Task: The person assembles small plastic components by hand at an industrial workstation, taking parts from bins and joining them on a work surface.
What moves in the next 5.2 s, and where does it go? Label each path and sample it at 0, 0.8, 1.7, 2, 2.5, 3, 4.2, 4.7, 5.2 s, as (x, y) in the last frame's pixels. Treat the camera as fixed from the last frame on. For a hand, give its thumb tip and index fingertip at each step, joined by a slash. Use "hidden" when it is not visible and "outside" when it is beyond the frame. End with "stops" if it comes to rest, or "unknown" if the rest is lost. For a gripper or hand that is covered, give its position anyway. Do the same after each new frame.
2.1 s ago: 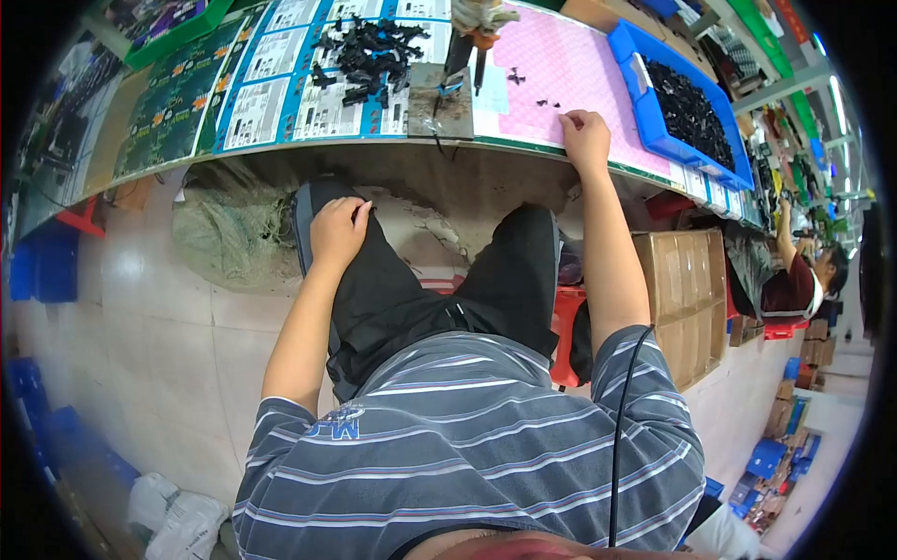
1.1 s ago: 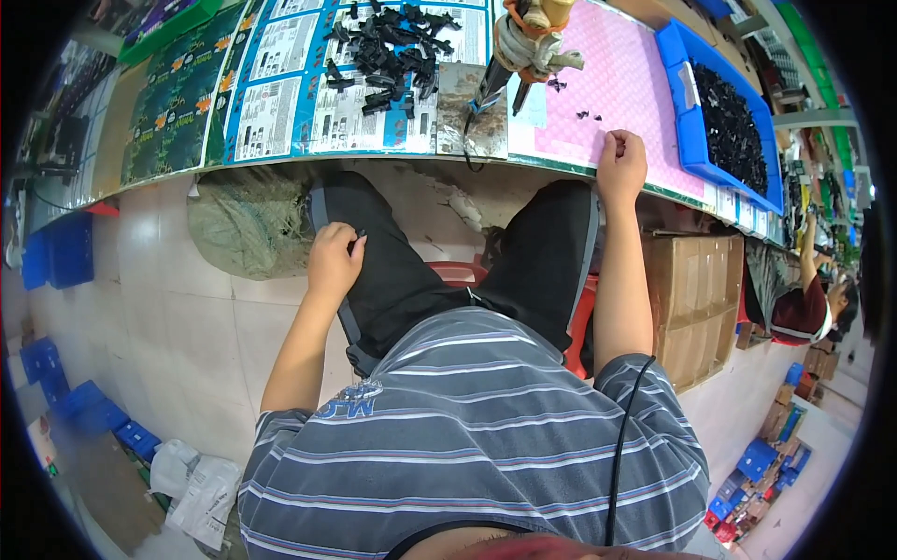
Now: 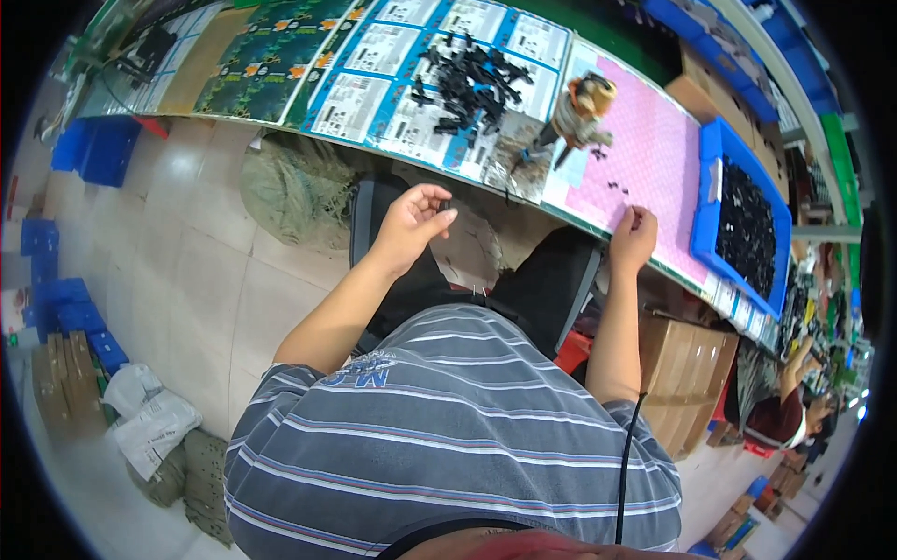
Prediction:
black plastic housing: (444, 206) (497, 257) (493, 274) (489, 279) (472, 273) (483, 285) stops
small black plastic clip: hidden (510, 269) (502, 282) (499, 286) stops
left hand: (456, 213)/(452, 197) (497, 255)/(489, 238) (495, 281)/(488, 263) (492, 287)/(485, 270) (479, 280)/(472, 264) (488, 291)/(482, 276) (492, 296)/(484, 281) stops
right hand: (634, 208)/(636, 210) (512, 275)/(516, 270) (504, 290)/(510, 288) (501, 293)/(505, 292) (504, 296)/(505, 287) (499, 299)/(500, 289) (507, 294)/(510, 293) (506, 297)/(510, 297) (505, 296)/(507, 300)

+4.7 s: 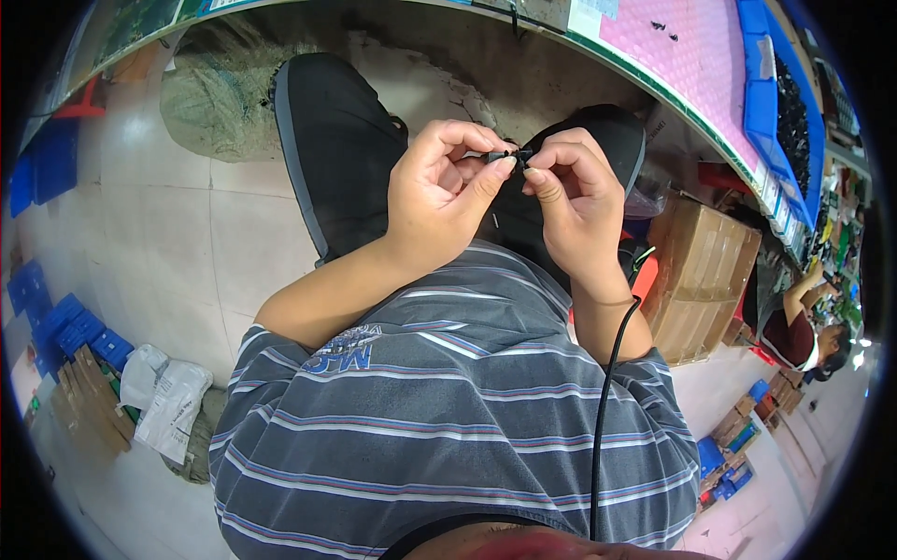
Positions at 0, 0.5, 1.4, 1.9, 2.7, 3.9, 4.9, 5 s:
black plastic housing: (498, 155) (491, 157) (487, 153) (491, 159) (498, 173) (497, 174) (490, 150) (494, 154)
small black plastic clip: (524, 157) (521, 157) (510, 158) (516, 164) (514, 176) (512, 197) (519, 176) (525, 176)
left hand: (509, 169)/(494, 146) (504, 170)/(489, 147) (495, 165)/(477, 143) (502, 169)/(486, 148) (509, 179)/(497, 163) (511, 182)/(508, 161) (503, 160)/(492, 135) (503, 165)/(492, 141)
right hand: (529, 167)/(535, 166) (527, 166)/(531, 172) (522, 174)/(526, 163) (529, 175)/(534, 167) (539, 184)/(530, 173) (519, 191)/(519, 191) (527, 184)/(531, 174) (528, 186)/(531, 182)

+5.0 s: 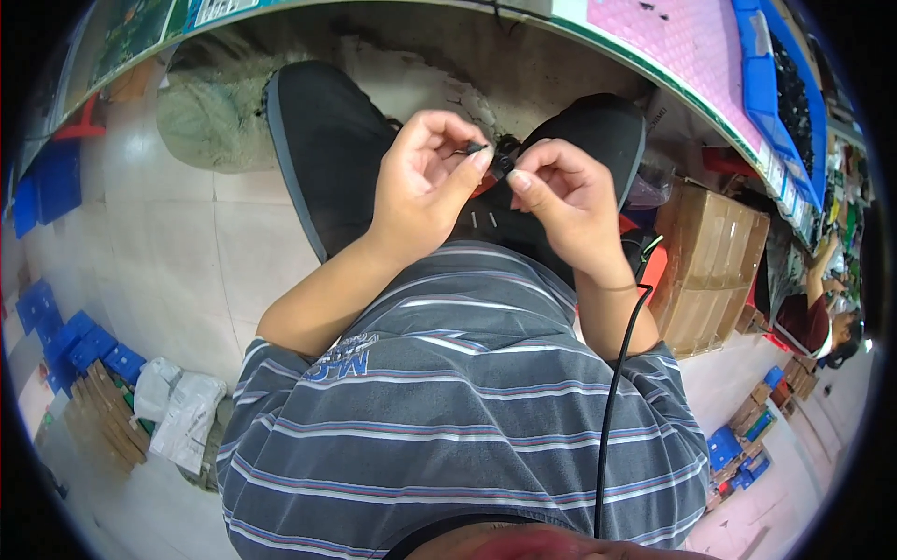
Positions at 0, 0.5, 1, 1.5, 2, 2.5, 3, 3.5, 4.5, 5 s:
black plastic housing: (475, 148) (485, 147) (508, 126) (518, 45) outside outside outside outside outside outside
left hand: (485, 159)/(471, 135) (481, 166)/(476, 168) (501, 138)/(503, 120) (505, 53)/(506, 33) outside outside outside outside outside (533, 2)/outside
right hand: (513, 179)/(517, 174) (502, 152)/(495, 143) (527, 113)/(524, 112) (542, 49)/(533, 49) outside outside outside outside outside (567, 2)/(552, 0)

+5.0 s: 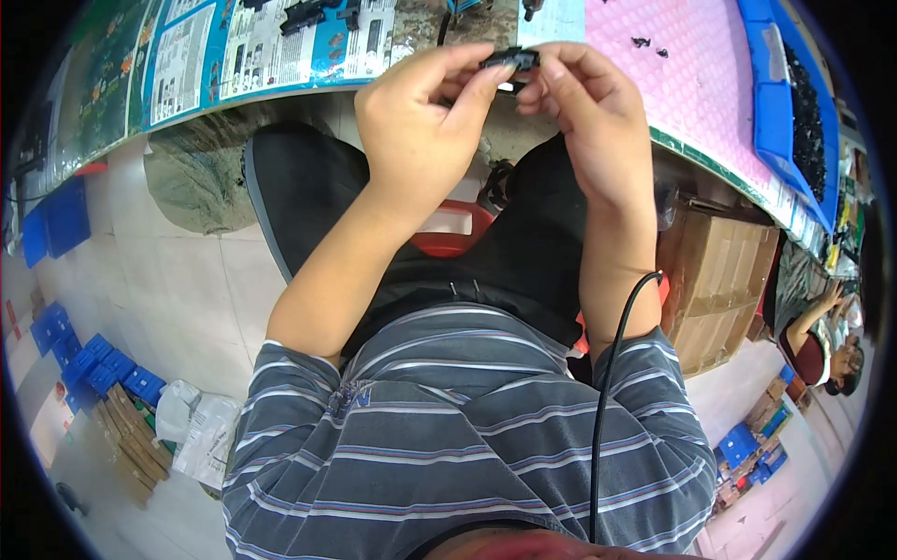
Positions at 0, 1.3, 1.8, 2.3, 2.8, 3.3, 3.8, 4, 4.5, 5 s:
black plastic housing: (510, 60) (778, 85) hidden hidden hidden hidden hidden hidden hidden hidden
black plastic housing: hidden hidden hidden hidden (313, 22) (325, 69) (403, 172) (432, 199) (460, 222) (448, 231)
small black plastic clip: (641, 42) (641, 42) hidden hidden hidden hidden (515, 182) (466, 212) (464, 231) (462, 253)
left hand: (503, 71)/(489, 53) (429, 182)/(426, 178) (406, 169)/(407, 166) (307, 64)/(296, 50) (333, 18)/(316, 13) (331, 70)/(314, 56) (414, 183)/(415, 158) (436, 206)/(434, 188) (459, 242)/(465, 202) (436, 218)/(436, 209)
right hand: (548, 62)/(529, 58) (790, 95)/(782, 88) (622, 22)/(632, 18) (631, 23)/(637, 22) (637, 27)/(642, 29) (652, 24)/(655, 29) (535, 164)/(538, 162) (473, 208)/(470, 196) (478, 225)/(476, 229) (476, 243)/(471, 233)

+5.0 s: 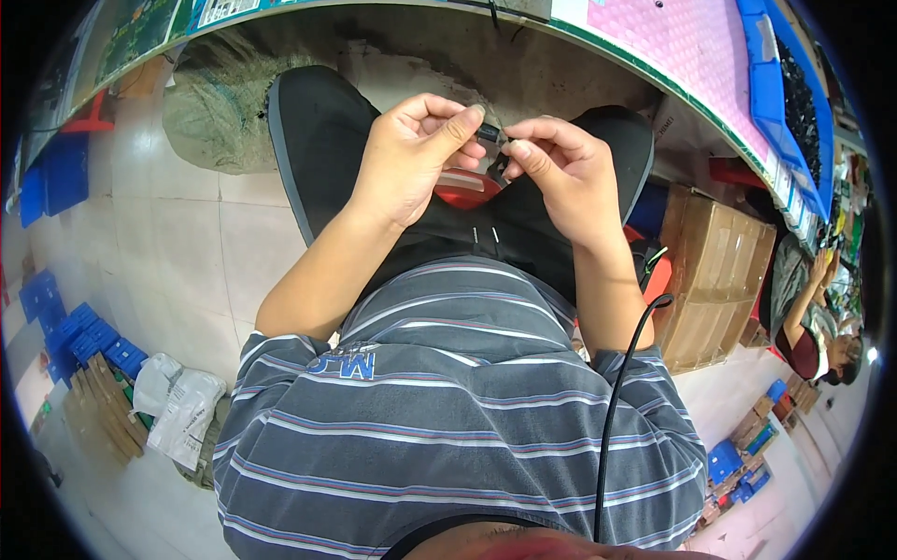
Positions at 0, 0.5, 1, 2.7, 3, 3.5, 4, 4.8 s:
black plastic housing: (486, 133) (502, 131) (474, 113) (511, 108) (508, 86) (540, 11) outside outside
small black plastic clip: (505, 141) (515, 137) (511, 146) (518, 104) hidden hidden hidden hidden
left hand: (479, 115)/(475, 115) (504, 140)/(511, 127) (474, 111)/(480, 99) (507, 131)/(511, 113) (511, 101)/(512, 78) (532, 15)/(532, 1) outside outside
right hand: (515, 143)/(508, 138) (524, 141)/(525, 132) (517, 155)/(518, 143) (529, 106)/(519, 102) (535, 84)/(530, 78) (567, 11)/(556, 12) outside outside

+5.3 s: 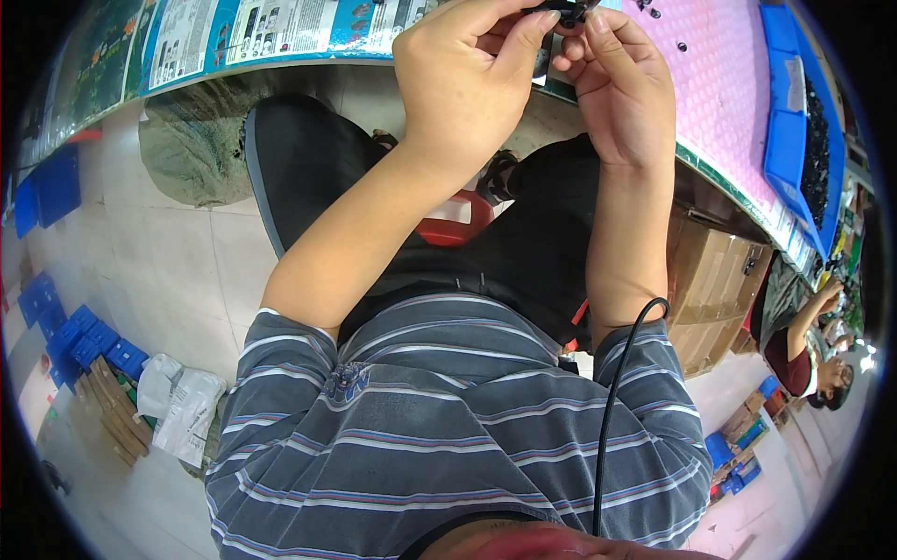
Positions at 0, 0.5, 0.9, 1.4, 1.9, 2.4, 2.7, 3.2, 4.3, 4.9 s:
black plastic housing: (563, 10) (562, 12) (568, 16) (550, 52) (544, 151) (535, 188) (536, 220) (457, 176) (483, 208) hidden
right hand: (605, 13)/(587, 20) (606, 13)/(588, 19) (607, 13)/(589, 17) (595, 55)/(567, 52) (568, 160)/(555, 130) (569, 199)/(549, 169) (575, 216)/(543, 192) (519, 215)/(510, 200) (489, 225)/(487, 221) (730, 67)/(724, 63)

